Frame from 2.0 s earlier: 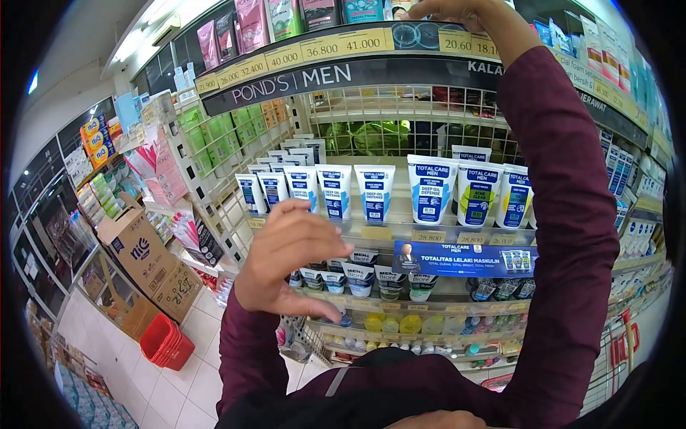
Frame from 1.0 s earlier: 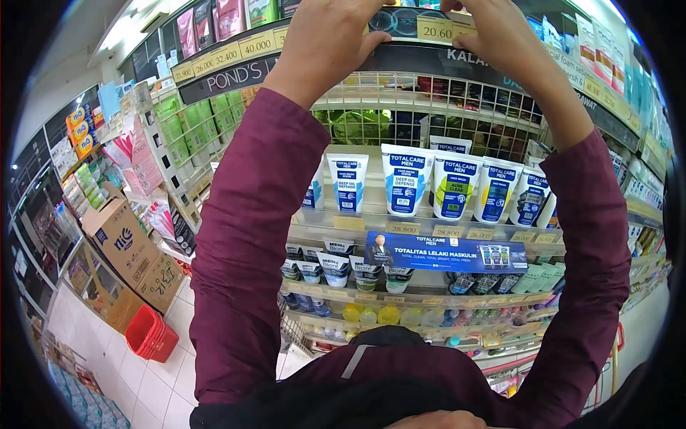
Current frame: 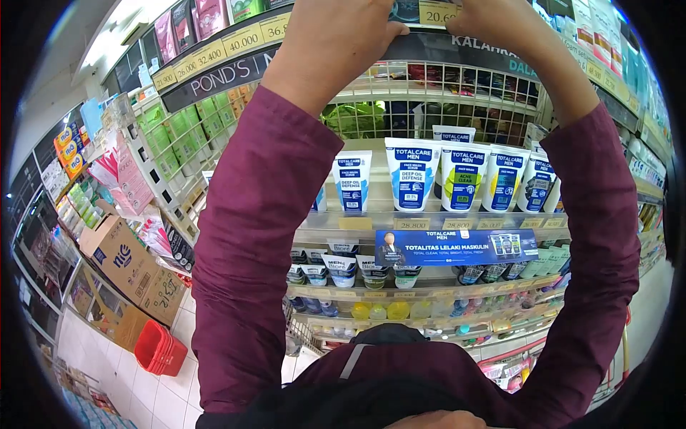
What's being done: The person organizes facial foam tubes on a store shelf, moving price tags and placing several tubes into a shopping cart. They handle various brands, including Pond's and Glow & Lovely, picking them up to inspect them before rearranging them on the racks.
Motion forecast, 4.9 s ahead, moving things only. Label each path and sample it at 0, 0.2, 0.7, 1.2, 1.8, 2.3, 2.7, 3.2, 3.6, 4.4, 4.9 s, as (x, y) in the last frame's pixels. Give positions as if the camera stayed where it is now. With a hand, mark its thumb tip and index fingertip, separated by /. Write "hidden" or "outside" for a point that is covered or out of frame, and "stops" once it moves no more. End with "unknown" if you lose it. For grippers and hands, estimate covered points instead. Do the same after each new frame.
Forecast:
yellow 20.600 price tag: (437, 15) (436, 16) (435, 16) (435, 16) (427, 13) (435, 7) (412, 3) (383, 0) (389, 11) stops
left hand: (398, 26)/(389, 0) (403, 29)/outside (414, 31)/outside (418, 40)/outside (378, 32)/outside (359, 29)/(341, 0) (362, 31)/(341, 2) stops
right hand: (456, 15)/outside (455, 17)/outside (457, 14)/outside (446, 10)/(447, 0) (448, 12)/(432, 3) (451, 3)/(449, 0) outside outside outside (406, 0)/outside (400, 10)/(399, 3)

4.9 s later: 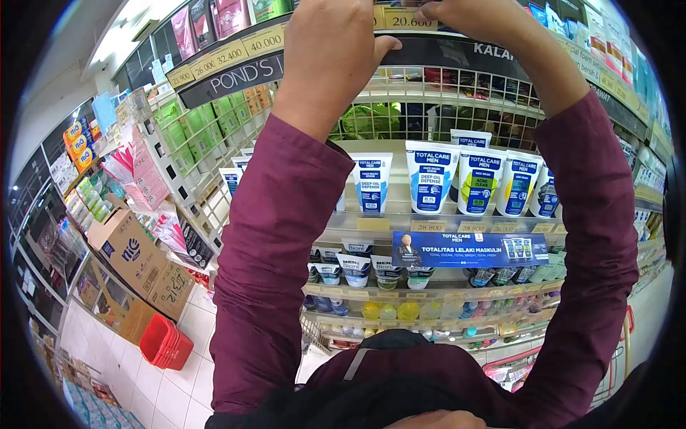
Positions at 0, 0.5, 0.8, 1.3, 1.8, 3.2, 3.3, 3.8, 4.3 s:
white and yellow facial foam tube: hidden hidden hidden hidden (549, 378) (520, 389) (525, 392) (668, 215) (617, 113)
left hand: (385, 39)/(369, 6) (385, 36)/(370, 0) (391, 36)/outside (363, 334)/(346, 263) (456, 365)/(466, 349) (444, 373)/(448, 358) (444, 372)/(447, 358) (417, 355)/(421, 336) unknown
right hand: (425, 16)/(424, 9) (428, 11)/(419, 3) (452, 29)/(448, 9) unknown

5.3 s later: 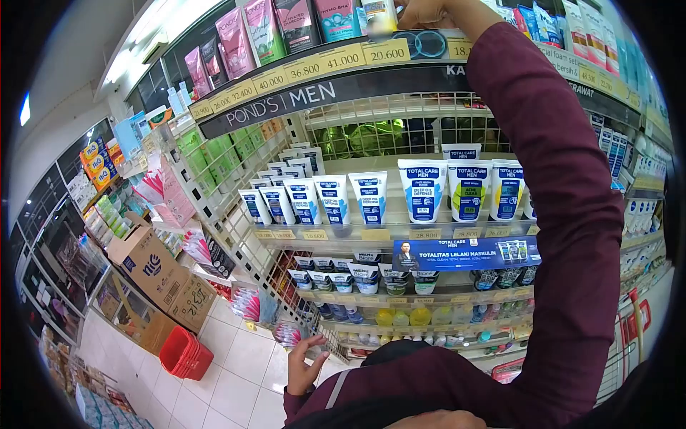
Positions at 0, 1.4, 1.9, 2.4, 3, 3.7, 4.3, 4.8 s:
white and yellow facial foam tube: hidden hidden (512, 413) (512, 413) (522, 413) (546, 396) (635, 95) (410, 6)

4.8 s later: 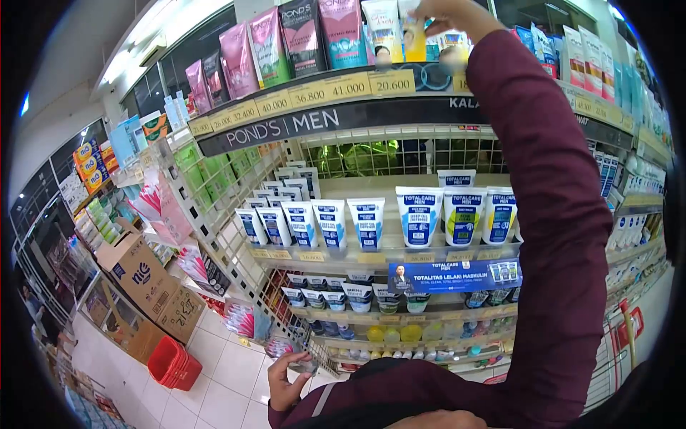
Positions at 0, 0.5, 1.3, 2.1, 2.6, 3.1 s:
white and yellow facial foam tube: (413, 29) (397, 36) (392, 36) hidden hidden hidden
left hand: (313, 374)/(304, 353) (317, 364)/(308, 343) (322, 359)/(311, 339) (317, 360)/(310, 338) (343, 363)/(346, 343) (414, 382)/(420, 364)
right hand: (406, 15)/(411, 13) (389, 38)/(375, 33) (385, 37)/(370, 34) (413, 27)/(410, 20) (599, 87)/(595, 55) (601, 392)/(608, 383)

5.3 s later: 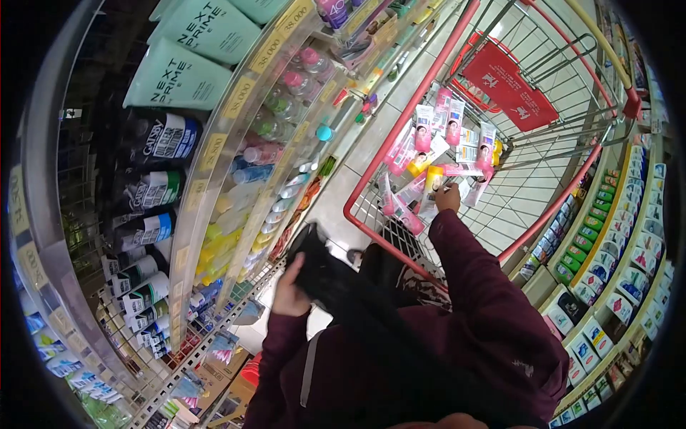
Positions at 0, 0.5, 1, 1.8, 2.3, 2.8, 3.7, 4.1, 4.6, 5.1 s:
white and pink Glow & Lovely tube: (390, 197) (390, 197) (388, 185) (504, 318) outside (123, 428) hidden hidden hidden hidden
left hand: (287, 257)/(306, 246) outside outside outside outside outside/(197, 427) outside/(188, 425) outside outside/(192, 428) outside/(190, 427)
right hand: (437, 188)/(445, 185) (394, 193)/(401, 183) (383, 203)/(391, 181) (596, 252)/(355, 214) outside (136, 423)/outside unknown

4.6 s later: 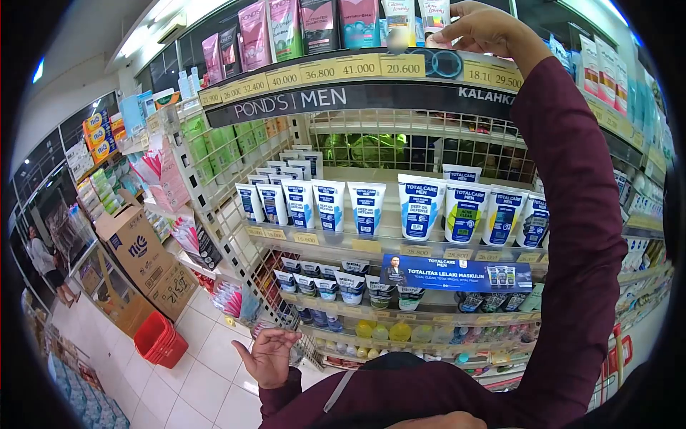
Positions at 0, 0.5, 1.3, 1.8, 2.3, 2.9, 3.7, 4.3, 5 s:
left hand: (228, 342)/(277, 335) (225, 339)/(274, 331) (223, 337)/(273, 329) (223, 338)/(272, 328) (221, 336)/(270, 326) (249, 317)/(301, 318) (500, 364)/(495, 369) (476, 402)/(488, 378) (477, 401)/(490, 379)
right hand: (436, 42)/(439, 36) (434, 42)/(435, 34) (438, 47)/(431, 34) (438, 48)/(435, 33) (493, 16)/(491, 3) unknown

